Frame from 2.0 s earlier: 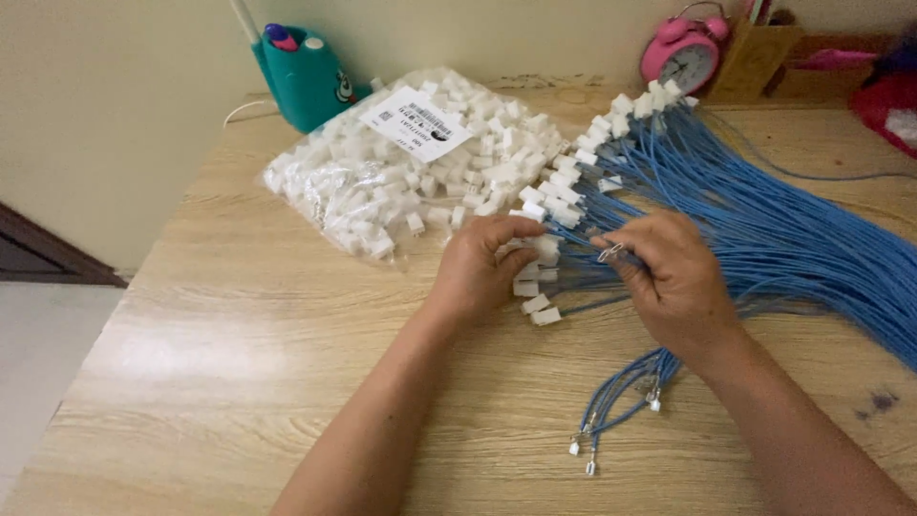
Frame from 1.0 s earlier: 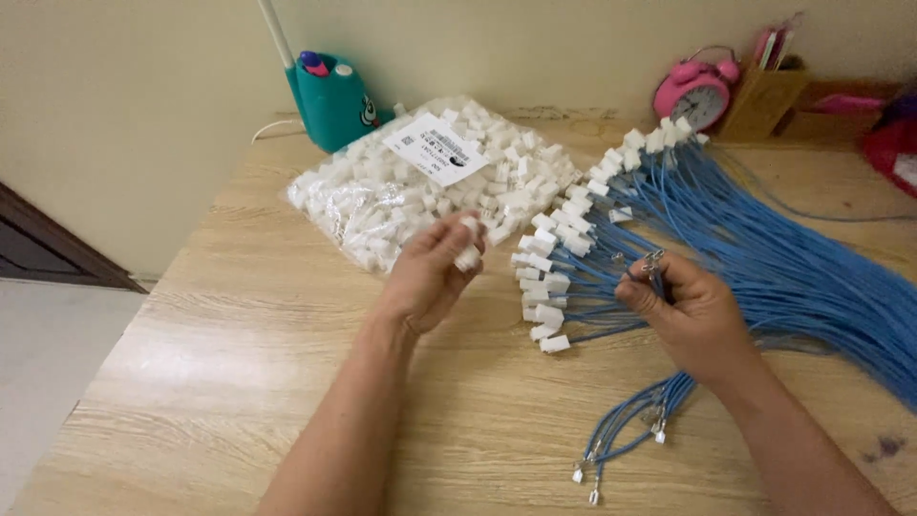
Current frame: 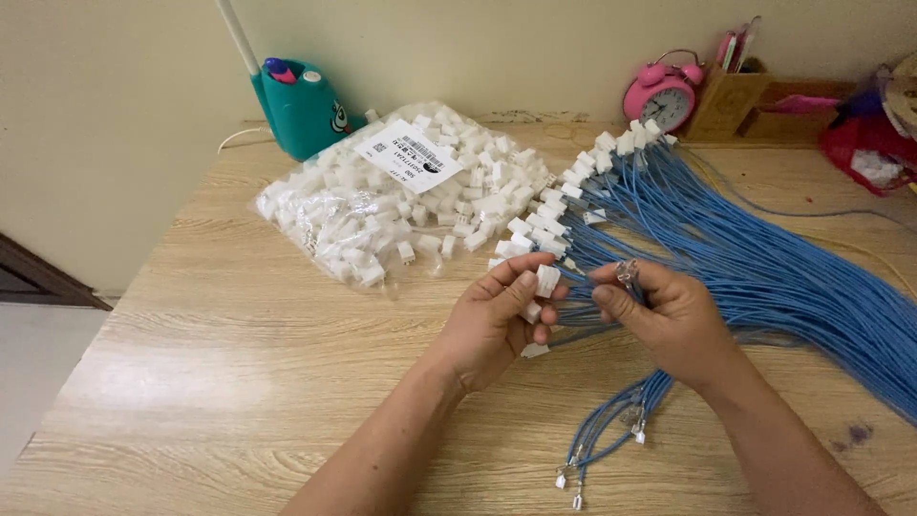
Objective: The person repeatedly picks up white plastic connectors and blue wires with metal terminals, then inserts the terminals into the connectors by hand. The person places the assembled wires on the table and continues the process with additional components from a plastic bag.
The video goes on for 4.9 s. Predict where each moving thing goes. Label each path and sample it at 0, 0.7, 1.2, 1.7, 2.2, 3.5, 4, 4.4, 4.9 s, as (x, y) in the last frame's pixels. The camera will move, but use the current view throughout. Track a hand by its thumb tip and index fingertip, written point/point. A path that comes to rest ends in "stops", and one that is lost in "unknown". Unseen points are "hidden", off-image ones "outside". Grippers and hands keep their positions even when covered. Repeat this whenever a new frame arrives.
bunch of blue wires with metal terminals: (662, 370) (660, 372) (662, 375) (665, 376) (667, 377) (644, 386) (660, 376) (640, 386) (655, 380)
white plastic connector: (547, 281) (546, 291) (545, 289) (549, 296) (552, 296) (569, 292) (517, 264) hidden hidden
white plastic connector: (532, 311) (532, 316) (527, 316) (532, 317) (533, 317) hidden hidden (532, 315) (513, 306)
blue wire with metal terminal: (586, 277) (584, 292) (584, 292) (591, 302) (594, 302) (583, 296) (581, 276) hidden hidden
left hand: (533, 276)/(550, 258) (530, 271)/(551, 275) (526, 268)/(550, 277) (533, 275)/(554, 280) (536, 276)/(558, 283) (561, 287)/(574, 281) (531, 269)/(539, 251) (576, 310)/(580, 297) (561, 298)/(557, 275)
right hand: (600, 290)/(594, 278) (594, 300)/(586, 289) (601, 303)/(593, 294) (606, 289)/(600, 310) (606, 304)/(609, 317) (590, 297)/(582, 305) (606, 267)/(588, 269) (577, 319)/(552, 321) (597, 298)/(590, 314)

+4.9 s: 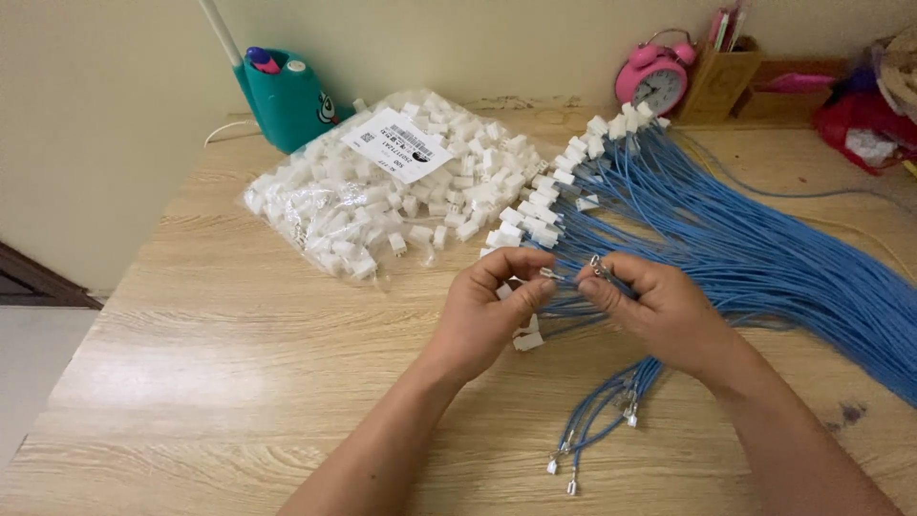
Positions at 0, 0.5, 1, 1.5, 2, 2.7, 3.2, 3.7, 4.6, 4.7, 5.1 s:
white plastic connector: (504, 291) (495, 284) (521, 274) (529, 265) (526, 258) (518, 255) (544, 275) (547, 277) (533, 269) stops
left hand: (552, 282)/(548, 259) (542, 273)/(544, 261) (532, 295)/(528, 245) (526, 268)/(532, 236) (511, 254)/(524, 241) (495, 239)/(511, 265) (530, 257)/(555, 253) (537, 265)/(555, 271) (515, 255)/(531, 250) (518, 254)/(529, 252) (521, 256)/(541, 249)
right hand: (589, 281)/(582, 297) (593, 287)/(584, 298) (592, 283)/(590, 281) (593, 285)/(596, 285) (596, 282)/(598, 284) (592, 284)/(593, 284) (585, 290)/(582, 290) (585, 285)/(586, 289) (582, 289)/(585, 289) (584, 289)/(584, 289) (578, 293)/(578, 293)

